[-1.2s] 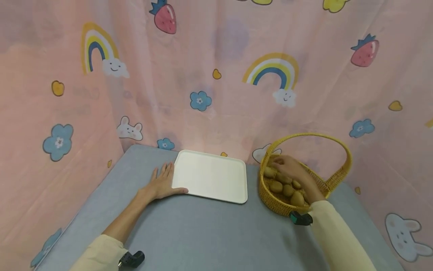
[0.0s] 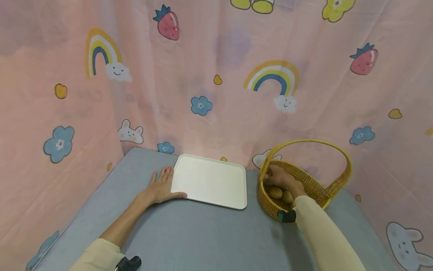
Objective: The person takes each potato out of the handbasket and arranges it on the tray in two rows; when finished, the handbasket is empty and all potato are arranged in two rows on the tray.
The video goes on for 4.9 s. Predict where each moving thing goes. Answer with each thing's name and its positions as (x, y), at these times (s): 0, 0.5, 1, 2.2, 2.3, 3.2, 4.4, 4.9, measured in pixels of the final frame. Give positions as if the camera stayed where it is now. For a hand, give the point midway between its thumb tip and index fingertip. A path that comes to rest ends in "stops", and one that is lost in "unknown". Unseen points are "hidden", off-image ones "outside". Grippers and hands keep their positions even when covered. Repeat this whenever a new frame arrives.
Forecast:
small yellow potato: (268, 179) (281, 174) (241, 172) (187, 160) stops
right hand: (270, 178) (284, 170) (244, 168) (197, 154) (197, 154) (201, 153) (286, 159) (307, 158)

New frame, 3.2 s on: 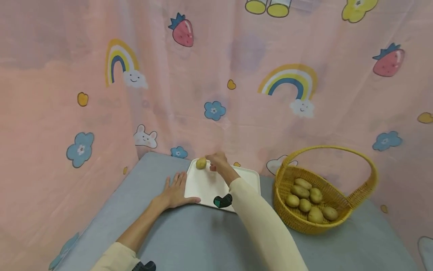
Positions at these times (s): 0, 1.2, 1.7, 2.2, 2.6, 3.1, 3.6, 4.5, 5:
small yellow potato: (316, 195) (316, 195) (316, 195) (316, 195) (316, 195) (316, 195) (317, 192) (314, 182) (317, 181)
right hand: (214, 157) (303, 165) (325, 164) (324, 186) (318, 188) (320, 192) (321, 188) (322, 178) (325, 177)

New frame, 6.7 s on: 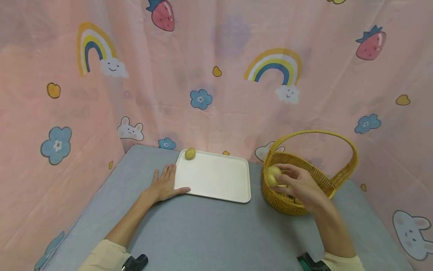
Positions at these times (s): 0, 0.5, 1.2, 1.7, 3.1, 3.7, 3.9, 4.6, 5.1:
small yellow potato: (273, 176) (257, 169) (230, 158) (219, 154) (207, 158) (207, 157) (207, 157) stops
right hand: (278, 170) (262, 161) (237, 154) (225, 151) (215, 154) (215, 154) (216, 154) (217, 155) (221, 156)

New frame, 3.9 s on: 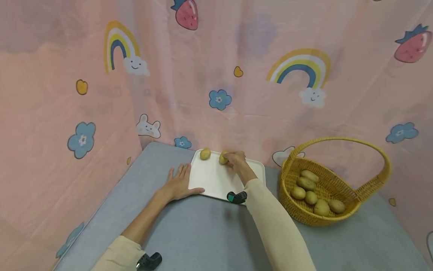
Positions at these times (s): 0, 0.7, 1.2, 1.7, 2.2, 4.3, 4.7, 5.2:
right hand: (231, 156) (232, 157) (236, 158) (246, 164) (266, 165) (314, 174) (315, 178) (315, 180)

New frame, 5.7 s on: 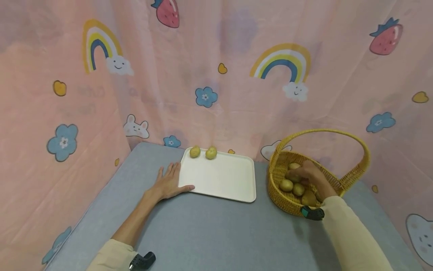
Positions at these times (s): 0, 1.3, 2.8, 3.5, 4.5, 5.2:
oblong brownish potato: (294, 175) (300, 170) (281, 170) (254, 165) (233, 157) (230, 158)
right hand: (298, 173) (304, 164) (282, 164) (257, 160) (239, 152) (237, 154)

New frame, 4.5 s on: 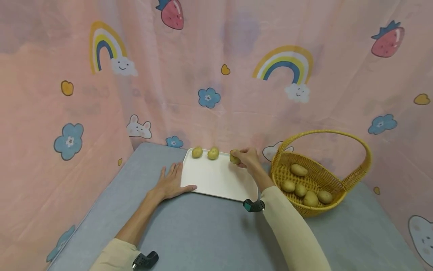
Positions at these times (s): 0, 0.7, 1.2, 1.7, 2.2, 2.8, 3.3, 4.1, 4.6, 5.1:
right hand: (241, 152) (239, 155) (238, 156) (239, 157) (244, 152) (245, 157) (263, 160) (306, 158) (308, 160) (309, 162)

